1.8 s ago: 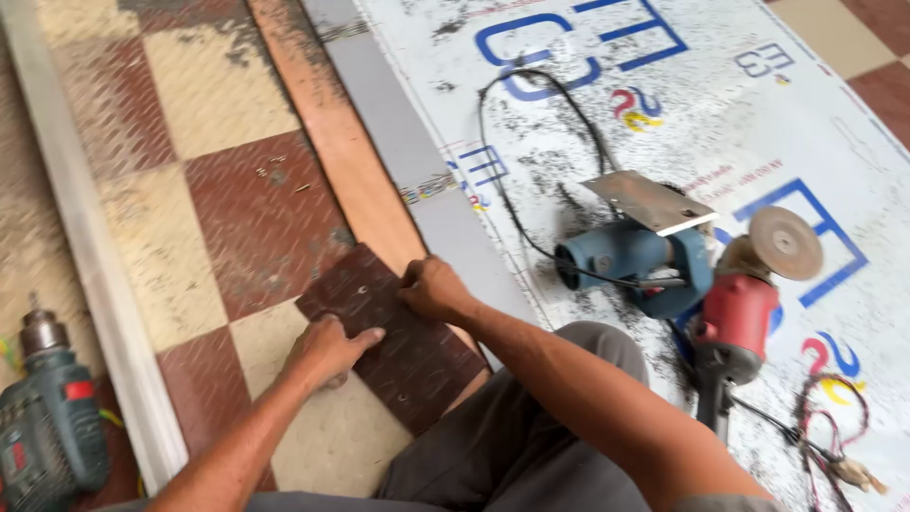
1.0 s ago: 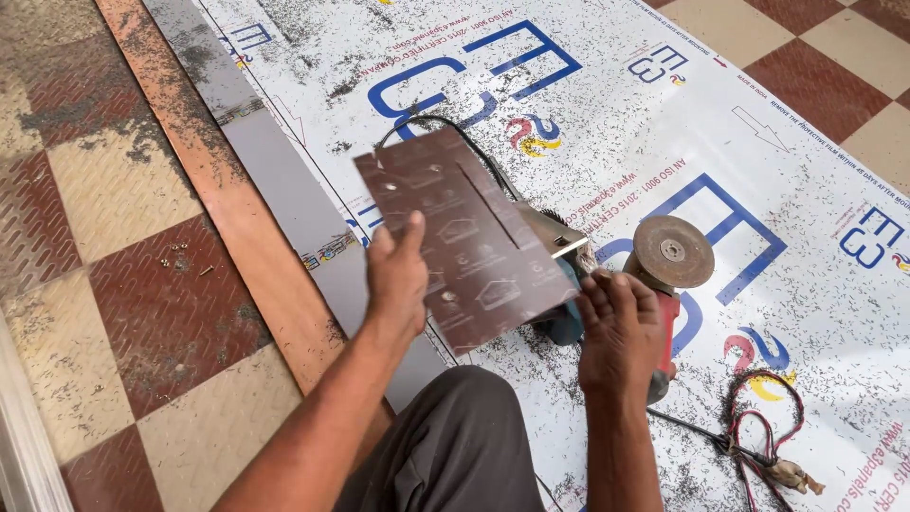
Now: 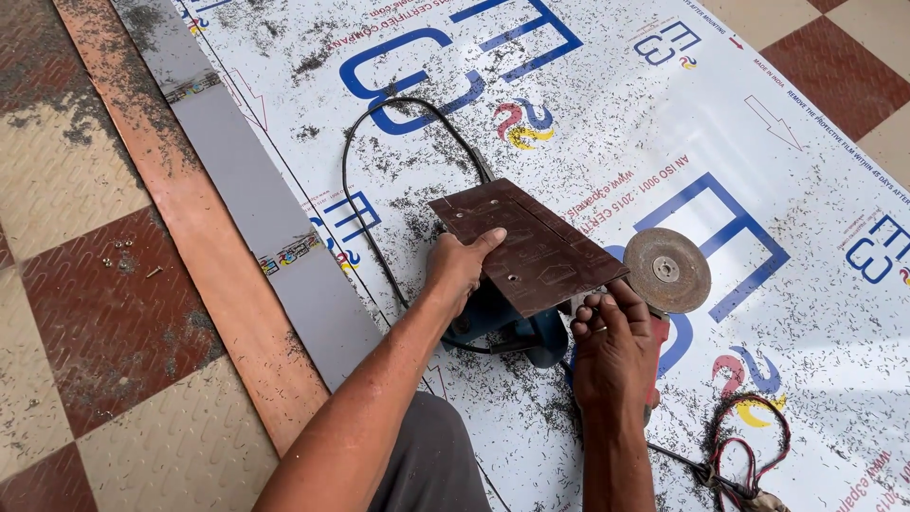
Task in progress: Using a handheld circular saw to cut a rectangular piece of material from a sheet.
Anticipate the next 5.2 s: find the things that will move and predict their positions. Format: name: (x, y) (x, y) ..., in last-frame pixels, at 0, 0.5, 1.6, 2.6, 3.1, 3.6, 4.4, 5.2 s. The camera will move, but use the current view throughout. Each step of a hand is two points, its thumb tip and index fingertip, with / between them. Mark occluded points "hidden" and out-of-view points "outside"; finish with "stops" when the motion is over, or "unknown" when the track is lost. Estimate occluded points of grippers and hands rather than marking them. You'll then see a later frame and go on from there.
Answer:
brown rectangular panel with grey back: (526, 246) (525, 244) (295, 272) (281, 308) (343, 302) (423, 326) (522, 245) (534, 214)
blue handheld circular saw: (515, 324) (515, 324) (515, 324) (563, 332) (562, 313) (545, 342) (545, 342) (517, 319)
left hand: (500, 235)/(491, 255) (480, 232)/(469, 253) (304, 273)/(335, 264) (257, 324)/(260, 319) (298, 292)/(300, 295) (411, 327)/(415, 327) (487, 269)/(502, 249) (493, 242)/(512, 204)
right hand: (607, 298)/(608, 281) (611, 287)/(608, 273) (576, 369)/(546, 363) (638, 390)/(595, 345) (623, 375)/(576, 351) (467, 421)/(478, 379) (615, 377)/(562, 374) (595, 364)/(550, 344)

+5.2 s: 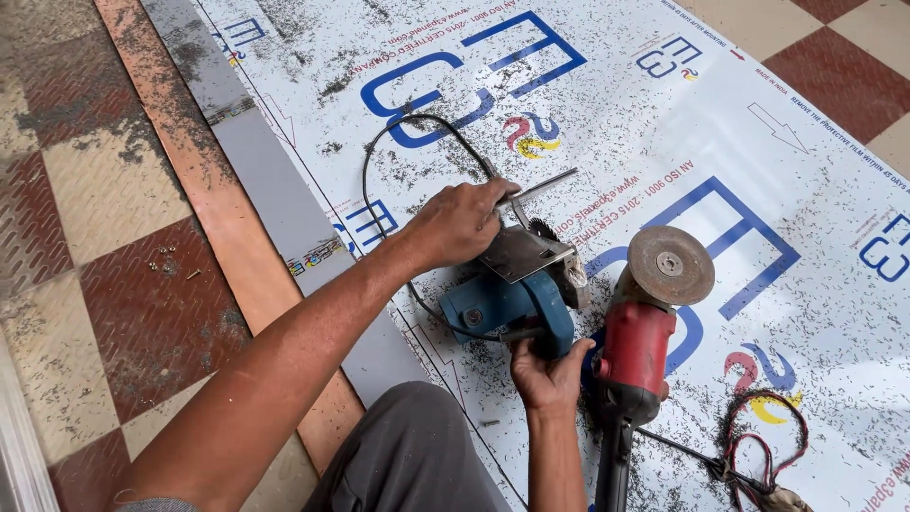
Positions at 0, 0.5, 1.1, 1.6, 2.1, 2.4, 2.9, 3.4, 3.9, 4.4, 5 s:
brown rectangular panel with grey back: (529, 191) (452, 189) (232, 380) (268, 373) (253, 378) (253, 384) (259, 384) (254, 386) (252, 386) (259, 379) (260, 378)
blue handheld circular saw: (519, 292) (526, 291) (560, 307) (527, 280) (376, 261) (219, 312) (218, 322) (218, 309) (213, 311) (222, 303) (215, 309)
left hand: (492, 216)/(510, 183) (439, 196)/(427, 181) (220, 435)/(205, 436) (306, 425)/(295, 414) (299, 425)/(296, 414) (297, 425)/(296, 416) (298, 417)/(305, 415) (295, 417)/(299, 417) (292, 415)/(294, 412) (300, 410)/(303, 409) (299, 404)/(302, 406)
right hand: (596, 338)/(554, 320) (583, 318)/(580, 307) (641, 298)/(641, 303) (610, 262)/(610, 263) (417, 200)/(408, 197) (185, 200)/(216, 255) (171, 223)/(215, 278) (173, 217)/(208, 265) (176, 229)/(205, 263) (187, 207)/(215, 257) (179, 210)/(213, 259)

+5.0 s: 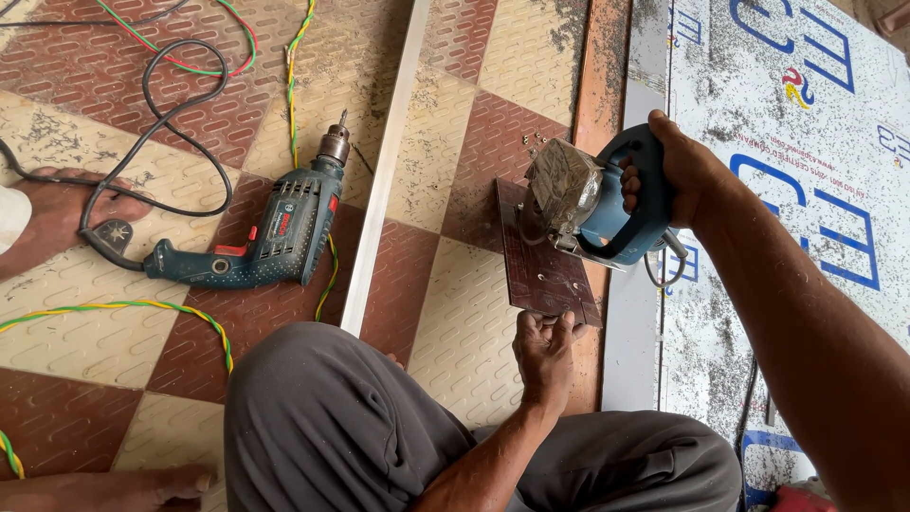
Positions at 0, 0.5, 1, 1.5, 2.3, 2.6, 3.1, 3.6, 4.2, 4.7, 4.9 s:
blue handheld circular saw: (597, 196) (597, 200) (593, 203) (594, 202) (594, 202) (594, 201) (591, 205) (590, 206) (583, 212) (578, 214) (577, 216)
right hand: (661, 113)/(629, 162) (661, 118)/(621, 166) (651, 118)/(615, 166) (652, 121)/(623, 165) (655, 122)/(623, 167) (655, 123)/(626, 168) (656, 126)/(623, 171) (652, 129)/(621, 173) (640, 134)/(612, 178) (633, 136)/(605, 180) (633, 141)/(604, 182)

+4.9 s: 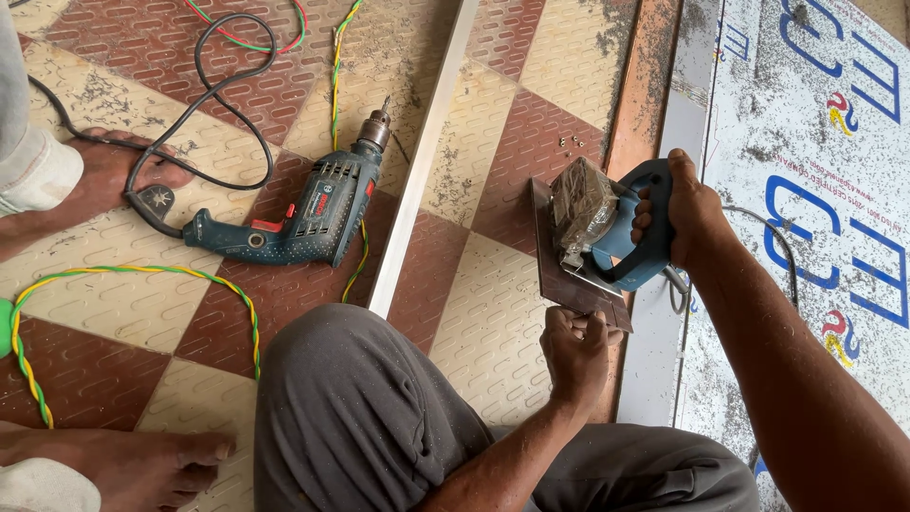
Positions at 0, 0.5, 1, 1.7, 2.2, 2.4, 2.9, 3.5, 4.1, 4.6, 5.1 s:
brown rectangular panel with grey back: (562, 270) (565, 267) (566, 267) (563, 270) (553, 275) (553, 278) (551, 282) (552, 283) (557, 272) (548, 259) (521, 248)
blue handheld circular saw: (611, 223) (616, 221) (623, 217) (619, 232) (610, 238) (609, 239) (606, 239) (606, 234) (617, 218) (678, 206) (670, 275)
left hand: (600, 312)/(591, 313) (599, 311)/(589, 314) (597, 310)/(586, 314) (599, 313)/(588, 317) (593, 316)/(583, 318) (594, 319)/(583, 321) (592, 323)/(582, 326) (589, 325)/(578, 329) (578, 323)/(569, 327) (559, 320)/(549, 317) (497, 287)/(496, 293)
right hand: (680, 152)/(644, 191) (689, 144)/(647, 187) (697, 139)/(655, 182) (691, 157)/(656, 199) (682, 170)/(643, 207) (682, 171)/(644, 209) (678, 170)/(639, 207) (680, 164)/(633, 201) (692, 143)/(639, 182) (791, 153)/(725, 191) (742, 296)/(746, 308)

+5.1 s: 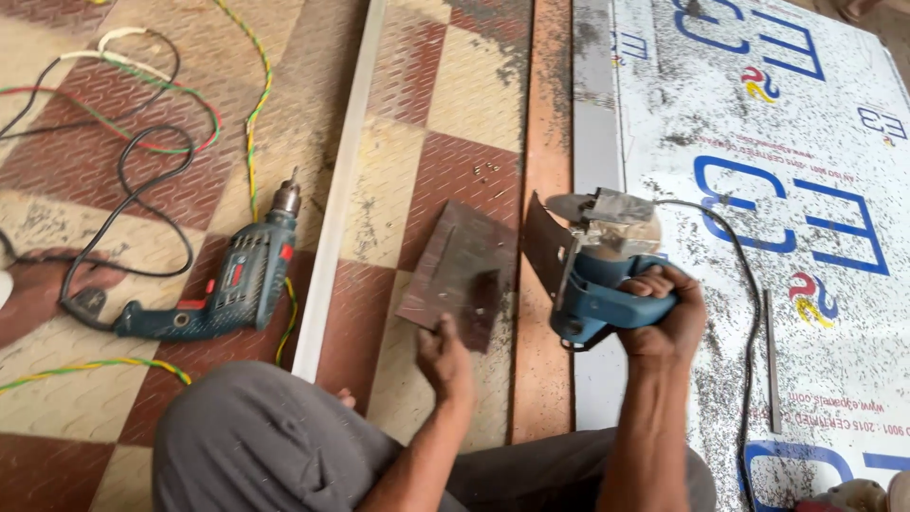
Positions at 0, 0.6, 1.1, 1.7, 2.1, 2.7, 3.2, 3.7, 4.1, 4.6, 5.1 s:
brown rectangular panel with grey back: (459, 276) (448, 261) (491, 281) (470, 227) (474, 163) (463, 319) (466, 300) (467, 284) (473, 285) (475, 287) (501, 277)
blue handheld circular saw: (597, 267) (600, 261) (604, 265) (603, 266) (602, 262) (603, 266) (603, 272) (592, 257) (682, 253) (711, 295) (723, 298)
left hand: (443, 317)/(448, 322) (425, 291)/(415, 289) (475, 336)/(482, 328) (435, 263)/(439, 254) (412, 121)/(405, 105) (443, 270)/(426, 261) (442, 277)/(435, 273) (434, 260)/(430, 261) (443, 267)/(435, 262) (441, 266)/(436, 267) (467, 251)/(466, 257)
right hand: (669, 271)/(674, 282) (651, 307)/(645, 316) (638, 311)/(645, 307) (642, 309)/(631, 288) (637, 310)/(630, 289) (639, 310)/(633, 293) (629, 309)/(621, 294) (634, 291)/(634, 276) (754, 259)/(748, 254) (760, 310)/(756, 303) (772, 314)/(765, 293)

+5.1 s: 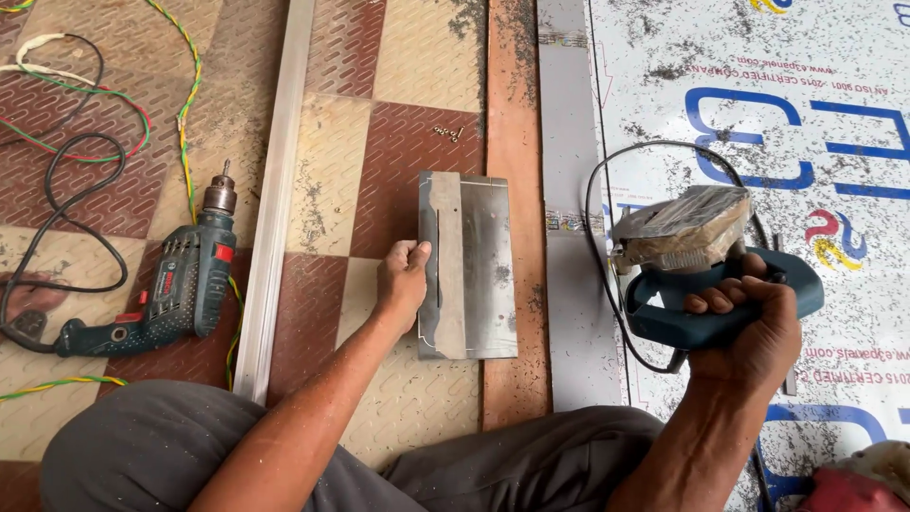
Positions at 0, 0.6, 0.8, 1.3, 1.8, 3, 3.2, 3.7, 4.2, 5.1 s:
brown rectangular panel with grey back: (466, 266) (496, 284) (500, 284) (502, 287) (506, 286) (495, 284) (493, 288) (491, 284) (492, 286) (485, 283)
blue handheld circular saw: (700, 267) (670, 259) (662, 256) (638, 259) (626, 262) (535, 267) (526, 266) (530, 268) (526, 279) (529, 281)
left hand: (425, 243)/(429, 249) (463, 267)/(460, 267) (465, 266)/(464, 266) (464, 269)/(459, 268) (466, 269)/(464, 270) (473, 261)/(472, 266) (475, 261)/(477, 268) (475, 258)/(479, 263) (479, 251)/(481, 258) (473, 222)/(458, 221)
right hand: (756, 282)/(749, 258) (716, 273)/(711, 241) (705, 272)/(696, 236) (677, 274)/(666, 238) (662, 272)/(652, 239) (564, 281)/(557, 251) (556, 280)/(550, 250) (551, 286)/(550, 257) (554, 297)/(549, 268) (558, 306)/(553, 274)

